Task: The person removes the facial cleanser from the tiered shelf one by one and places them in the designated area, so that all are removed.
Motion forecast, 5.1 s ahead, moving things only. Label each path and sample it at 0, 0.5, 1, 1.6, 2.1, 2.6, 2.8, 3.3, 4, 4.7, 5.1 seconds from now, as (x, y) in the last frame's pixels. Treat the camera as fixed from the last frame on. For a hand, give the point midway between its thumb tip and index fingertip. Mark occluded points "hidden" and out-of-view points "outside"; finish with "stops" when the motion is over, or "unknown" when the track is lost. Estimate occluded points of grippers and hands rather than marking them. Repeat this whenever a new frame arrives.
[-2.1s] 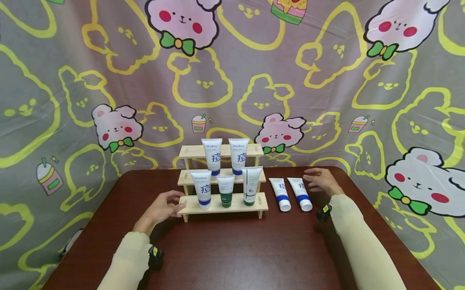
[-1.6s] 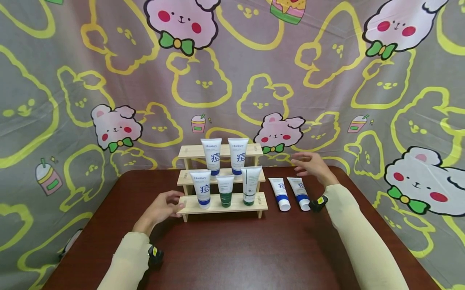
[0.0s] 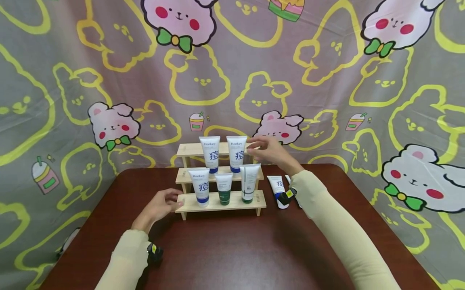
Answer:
white and blue cleanser tube: (236, 154) (236, 154) (236, 154) (236, 154) (236, 153) (247, 148) (252, 146) (266, 143) (278, 147) (291, 154) (297, 157)
right hand: (247, 147) (243, 149) (242, 152) (240, 154) (240, 154) (249, 149) (254, 147) (269, 142) (281, 144) (294, 151) (300, 155)

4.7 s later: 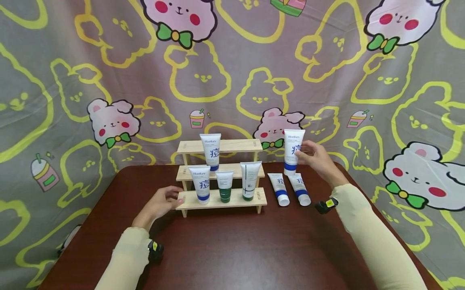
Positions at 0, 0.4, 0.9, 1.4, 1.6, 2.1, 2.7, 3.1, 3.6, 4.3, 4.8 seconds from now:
white and blue cleanser tube: (292, 151) (298, 155) (308, 162) (316, 169) (316, 171) (319, 177) (320, 180) (321, 182) (320, 185) stops
right hand: (295, 149) (302, 153) (312, 159) (319, 166) (320, 168) (323, 173) (323, 176) (326, 176) (325, 177) (324, 180) (326, 182)

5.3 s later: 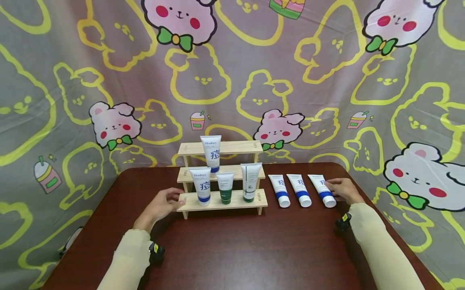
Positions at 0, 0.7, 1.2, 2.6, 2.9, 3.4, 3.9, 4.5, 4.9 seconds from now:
right hand: (327, 184) (326, 171) (304, 158) (251, 146) (242, 143) (227, 144) (216, 147) (213, 150) (214, 146)

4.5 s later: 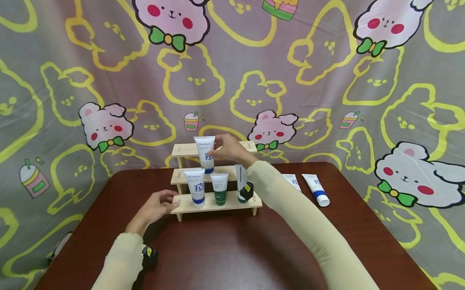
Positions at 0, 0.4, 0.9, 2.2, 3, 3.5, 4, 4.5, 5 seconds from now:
white and blue cleanser tube: (206, 154) (208, 151) (219, 143) (257, 136) (270, 144) (279, 147) (294, 149) (305, 150) (309, 153)
right hand: (207, 151) (209, 147) (219, 135) (259, 129) (272, 136) (281, 138) (296, 140) (308, 142) (312, 144)

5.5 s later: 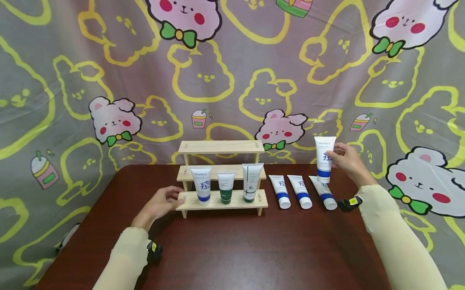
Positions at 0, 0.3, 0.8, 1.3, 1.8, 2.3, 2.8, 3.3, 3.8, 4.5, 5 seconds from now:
white and blue cleanser tube: (324, 158) (330, 161) (339, 170) (346, 180) (348, 185) (346, 190) (345, 191) stops
right hand: (327, 149) (334, 152) (343, 160) (350, 172) (353, 177) (350, 182) (349, 185) (350, 188) stops

